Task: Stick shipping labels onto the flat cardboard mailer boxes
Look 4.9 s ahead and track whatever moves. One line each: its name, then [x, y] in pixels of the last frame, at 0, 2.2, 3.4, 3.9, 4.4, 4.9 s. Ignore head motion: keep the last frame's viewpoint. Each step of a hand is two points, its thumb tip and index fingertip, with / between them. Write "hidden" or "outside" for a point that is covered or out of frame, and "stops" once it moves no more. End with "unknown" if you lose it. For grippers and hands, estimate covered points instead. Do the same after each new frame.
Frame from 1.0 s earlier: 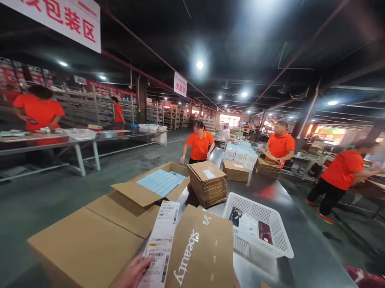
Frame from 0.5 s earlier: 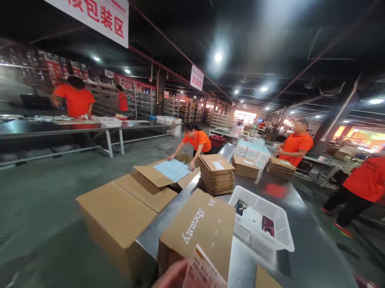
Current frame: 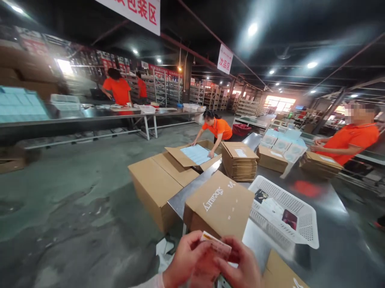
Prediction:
strip of shipping labels: [211, 258] [205, 230] [197, 235] [193, 211] [219, 204] [223, 243]
flat cardboard mailer box: [220, 205] outside [263, 243] [263, 243] hidden hidden
flat cardboard mailer box: hidden [221, 207] [221, 207] [221, 207] [262, 236] [268, 255]
left hand: [214, 243]/[211, 248] [210, 224]/[207, 227] [196, 247]/[199, 248] [204, 186]/[204, 192] [221, 193]/[222, 201] [221, 229]/[221, 229]
right hand: [214, 253]/[214, 247] outside [222, 192]/[228, 190] [226, 224]/[220, 217] [294, 277]/[313, 276] [218, 238]/[214, 232]

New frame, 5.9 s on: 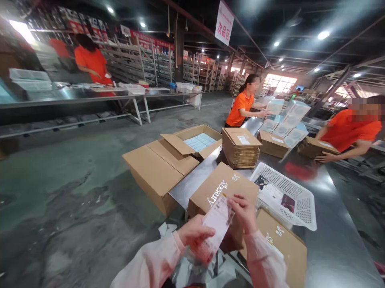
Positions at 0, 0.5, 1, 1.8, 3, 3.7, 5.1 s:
strip of shipping labels: [212, 230] [200, 214] [224, 196] [220, 249] hidden hidden [198, 251]
flat cardboard mailer box: [226, 192] [226, 192] [260, 213] [285, 253] [285, 253] [285, 253] hidden
flat cardboard mailer box: hidden hidden hidden [225, 195] [225, 195] [265, 220] [293, 263]
left hand: [218, 233]/[218, 231] [200, 213]/[202, 221] [230, 191]/[231, 198] [227, 231]/[222, 236] unknown
right hand: [229, 200]/[228, 201] [210, 224]/[208, 207] [275, 240]/[277, 233] [226, 228]/[223, 228] [217, 198]/[224, 187] [285, 251]/[292, 243] [216, 198]/[221, 187]

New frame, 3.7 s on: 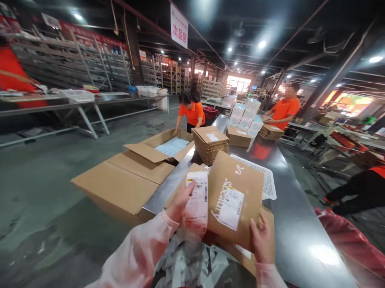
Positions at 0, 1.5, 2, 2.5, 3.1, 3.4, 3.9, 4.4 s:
strip of shipping labels: hidden [176, 249] [184, 202] [206, 208] [190, 231] [186, 232] [172, 225] [195, 199]
flat cardboard mailer box: [235, 200] [244, 223] [244, 223] hidden hidden hidden hidden hidden
flat cardboard mailer box: [183, 188] [183, 188] [222, 213] [254, 233] [248, 221] stops
flat cardboard mailer box: hidden hidden hidden [193, 193] [193, 193] [193, 193] [193, 193] [216, 206]
right hand: [250, 220]/[256, 212] [191, 195]/[195, 183] unknown

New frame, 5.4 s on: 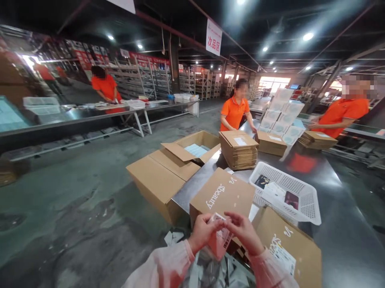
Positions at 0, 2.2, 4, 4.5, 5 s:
strip of shipping labels: [219, 236] [243, 233] [207, 202] [225, 208] [220, 242]
flat cardboard mailer box: hidden [222, 203] hidden hidden [292, 260]
left hand: [224, 220]/[220, 227] [234, 246]/[238, 243] [215, 183]/[214, 186] [223, 211]/[230, 210] [222, 228]/[223, 229]
right hand: [223, 220]/[220, 217] [239, 245]/[235, 235] unknown

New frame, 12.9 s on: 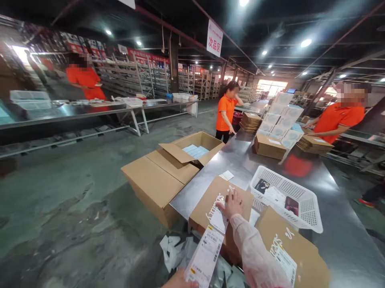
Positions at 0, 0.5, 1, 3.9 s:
strip of shipping labels: hidden [204, 219] [228, 215] [209, 226]
flat cardboard mailer box: [221, 208] [226, 217] [276, 245] hidden
right hand: [219, 201]/[230, 191] [249, 228]/[254, 225] [301, 267]/[302, 261] [257, 249]/[260, 238]

